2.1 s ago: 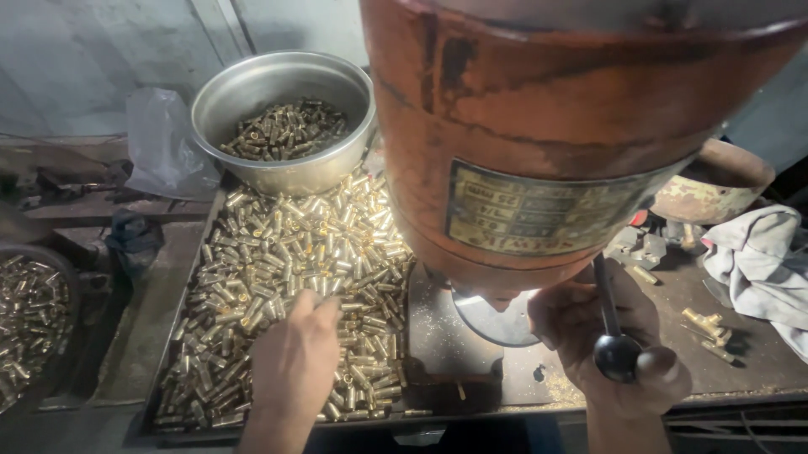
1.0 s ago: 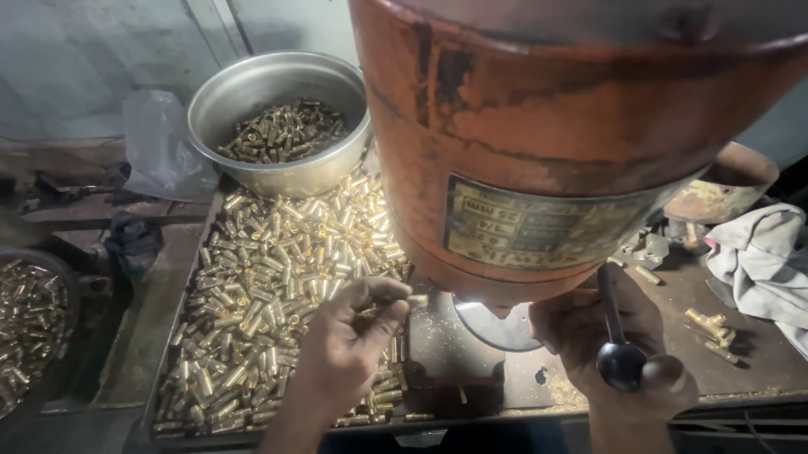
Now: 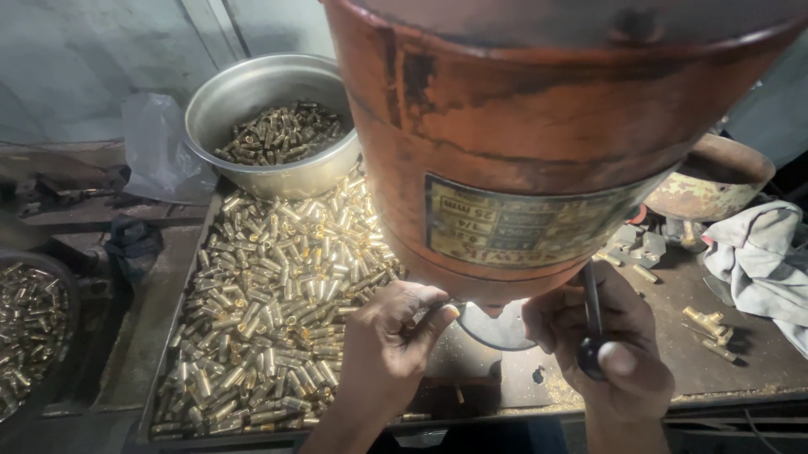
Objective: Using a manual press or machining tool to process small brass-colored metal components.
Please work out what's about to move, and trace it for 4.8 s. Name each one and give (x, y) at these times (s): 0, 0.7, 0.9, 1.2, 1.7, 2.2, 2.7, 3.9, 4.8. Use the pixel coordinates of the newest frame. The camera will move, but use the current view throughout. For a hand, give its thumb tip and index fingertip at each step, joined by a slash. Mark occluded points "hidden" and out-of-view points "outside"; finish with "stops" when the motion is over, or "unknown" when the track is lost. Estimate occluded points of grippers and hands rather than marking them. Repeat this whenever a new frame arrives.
press lever with black ball knob: (596, 346) (596, 344) (604, 348) (607, 348) (607, 350) (604, 350) (605, 351) (577, 309) (606, 348)
small brass sleeve: hidden hidden hidden hidden hidden (352, 303) (436, 297) (451, 301) hidden
left hand: (451, 309)/(442, 296) (450, 311)/(442, 296) (367, 282)/(376, 279) (309, 268)/(315, 272) (337, 306)/(328, 302) (368, 294)/(368, 287) (428, 307)/(426, 296) (451, 313)/(443, 292) (363, 285)/(364, 275)
right hand: (626, 358)/(560, 267) (592, 334)/(554, 284) (655, 360)/(568, 262) (654, 361)/(571, 267) (651, 359)/(560, 282) (653, 364)/(556, 279) (662, 367)/(561, 271) (578, 326)/(550, 279) (655, 362)/(564, 267)

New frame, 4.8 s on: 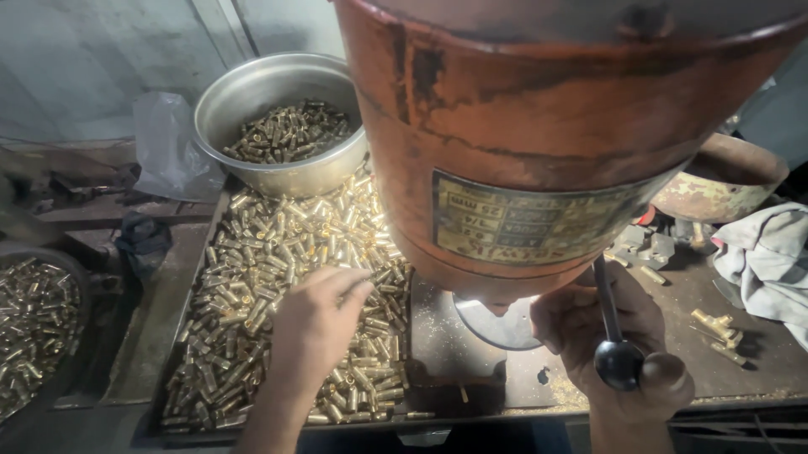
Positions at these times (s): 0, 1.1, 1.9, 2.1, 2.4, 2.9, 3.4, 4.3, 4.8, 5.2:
press lever with black ball knob: (616, 352) (617, 353) (585, 316) (580, 301) (610, 352) (605, 352) (601, 353) (611, 351) (606, 350) (584, 317)
left hand: (371, 285)/(371, 275) (436, 307)/(433, 292) (455, 313)/(448, 301) (456, 312)/(449, 301) (403, 290)/(404, 284) (368, 291)/(376, 287) (381, 293)/(386, 276) (441, 310)/(437, 296) (455, 307)/(447, 302) (455, 308)/(447, 300)
right hand: (667, 367)/(573, 270) (675, 371)/(571, 271) (593, 335)/(561, 280) (579, 326)/(557, 277) (669, 368)/(578, 277) (655, 368)/(568, 280) (653, 365)/(562, 276) (654, 364)/(569, 272) (662, 365)/(565, 279) (588, 333)/(558, 290)

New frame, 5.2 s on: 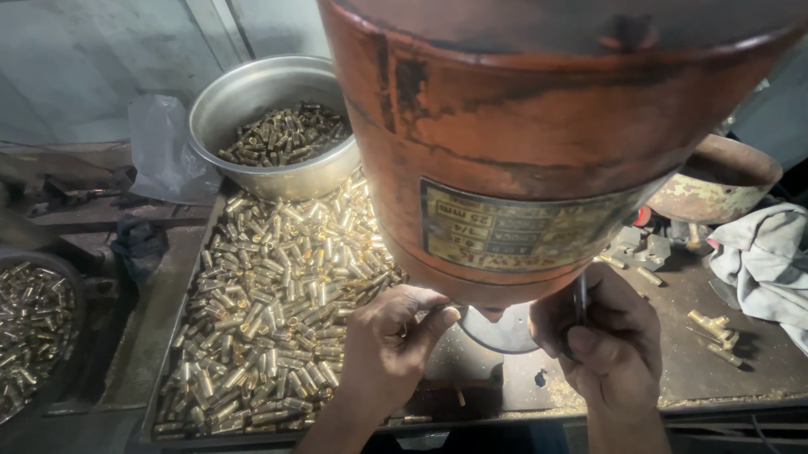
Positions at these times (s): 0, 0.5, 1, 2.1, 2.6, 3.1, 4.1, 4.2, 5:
press lever with black ball knob: (581, 320) (603, 353) (607, 353) (608, 356) (605, 355) (583, 321) (604, 352) (609, 354) (615, 352)
small brass sleeve: hidden hidden hidden (440, 306) (454, 306) (454, 306) (444, 307) (439, 307) (406, 302)
left hand: (451, 312)/(443, 304) (449, 313)/(443, 301) (348, 270)/(353, 270) (428, 314)/(428, 293) (449, 316)/(439, 298) (451, 317)/(440, 301) (441, 326)/(436, 298) (445, 325)/(439, 297) (393, 306)/(398, 303)
right hand: (584, 336)/(554, 293) (624, 355)/(555, 274) (662, 370)/(562, 270) (666, 371)/(558, 274) (660, 372)/(563, 275) (591, 338)/(564, 281) (632, 359)/(561, 283) (711, 385)/(580, 265) (710, 401)/(554, 302)

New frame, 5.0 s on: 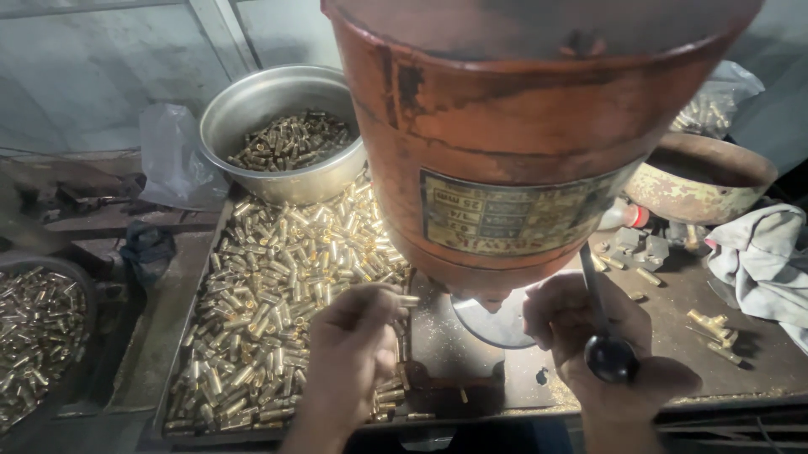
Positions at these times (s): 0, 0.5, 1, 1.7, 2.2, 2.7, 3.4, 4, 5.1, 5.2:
press lever with black ball knob: (606, 347) (610, 349) (621, 349) (613, 346) (583, 330) (582, 329) (620, 353) (622, 357) (614, 361) (615, 360)
small brass sleeve: (405, 301) (364, 323) hidden hidden hidden hidden hidden hidden hidden hidden
left hand: (393, 305)/(398, 303) (347, 328)/(348, 319) (371, 315)/(360, 316) (448, 310)/(449, 292) (454, 312)/(456, 298) (453, 310)/(460, 295) (426, 294)/(429, 278) (354, 204)/(338, 159) (367, 275)/(368, 277) (368, 274)/(369, 278)
right hand: (695, 391)/(549, 301) (665, 403)/(548, 315) (640, 372)/(549, 317) (703, 414)/(549, 300) (598, 349)/(564, 292) (593, 350)/(565, 313) (683, 404)/(563, 300) (688, 410)/(569, 313) (647, 393)/(555, 320) (680, 412)/(557, 321)

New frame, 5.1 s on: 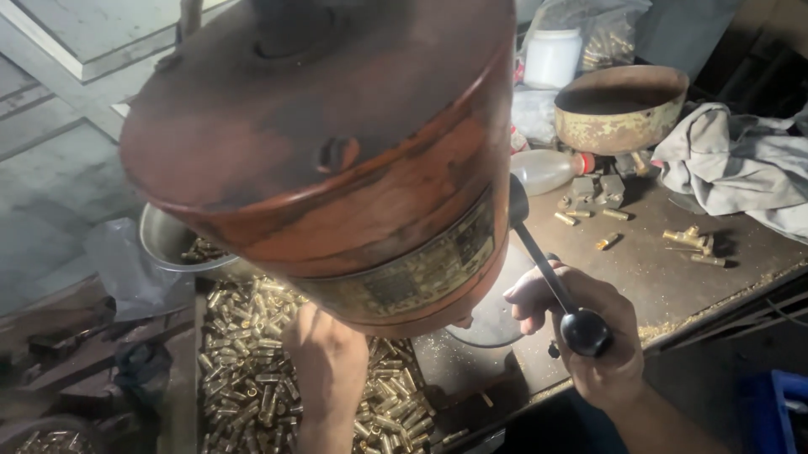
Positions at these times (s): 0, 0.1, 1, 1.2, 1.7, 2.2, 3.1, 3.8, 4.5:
press lever with black ball knob: (577, 320) (575, 321) (571, 325) (570, 322) (547, 312) (560, 317) (573, 321) (574, 316) (568, 315)
small brass sleeve: hidden hidden hidden hidden hidden hidden hidden (380, 340) (408, 330)
left hand: (346, 314)/(347, 315) (346, 313)/(348, 317) (420, 334)/(417, 324) (428, 331)/(424, 330) (432, 342)/(420, 325) (435, 337)/(434, 320) (389, 387)/(383, 372) (376, 347)/(372, 334) (406, 341)/(398, 323)
right hand: (605, 346)/(520, 296) (637, 356)/(520, 298) (642, 356)/(503, 299) (646, 370)/(506, 296) (570, 323)/(523, 292) (572, 323)/(522, 291) (573, 345)/(509, 303) (627, 364)/(513, 295) (637, 360)/(514, 301)

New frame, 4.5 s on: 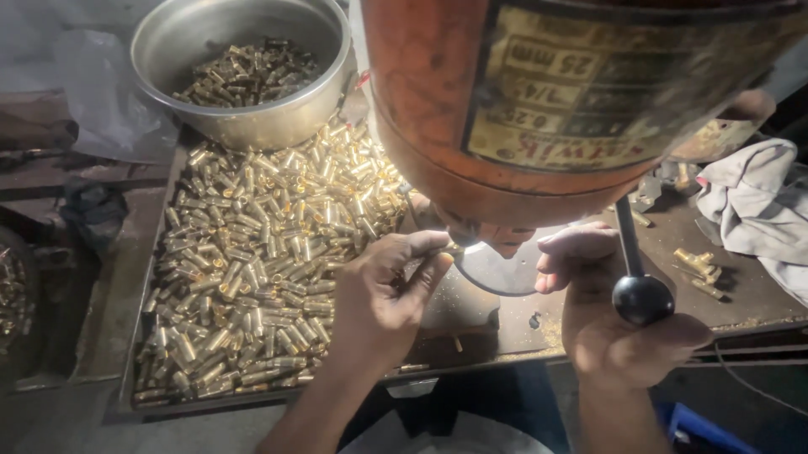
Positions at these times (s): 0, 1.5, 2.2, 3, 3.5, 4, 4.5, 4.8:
press lever with black ball knob: (639, 286) (644, 287) (652, 291) (641, 296) (614, 290) (597, 268) (650, 292) (650, 293)
left hand: (444, 260)/(440, 240) (361, 271)/(361, 263) (407, 284)/(406, 265) (457, 263)/(448, 257) (460, 264)/(457, 245) (465, 264)/(460, 246) (356, 254)/(364, 259) (396, 289)/(394, 273)
right hand: (720, 347)/(567, 259) (712, 341)/(569, 246) (731, 349)/(573, 250) (735, 364)/(563, 253) (646, 316)/(570, 262) (615, 287)/(570, 254) (700, 344)/(586, 251) (711, 353)/(583, 253)

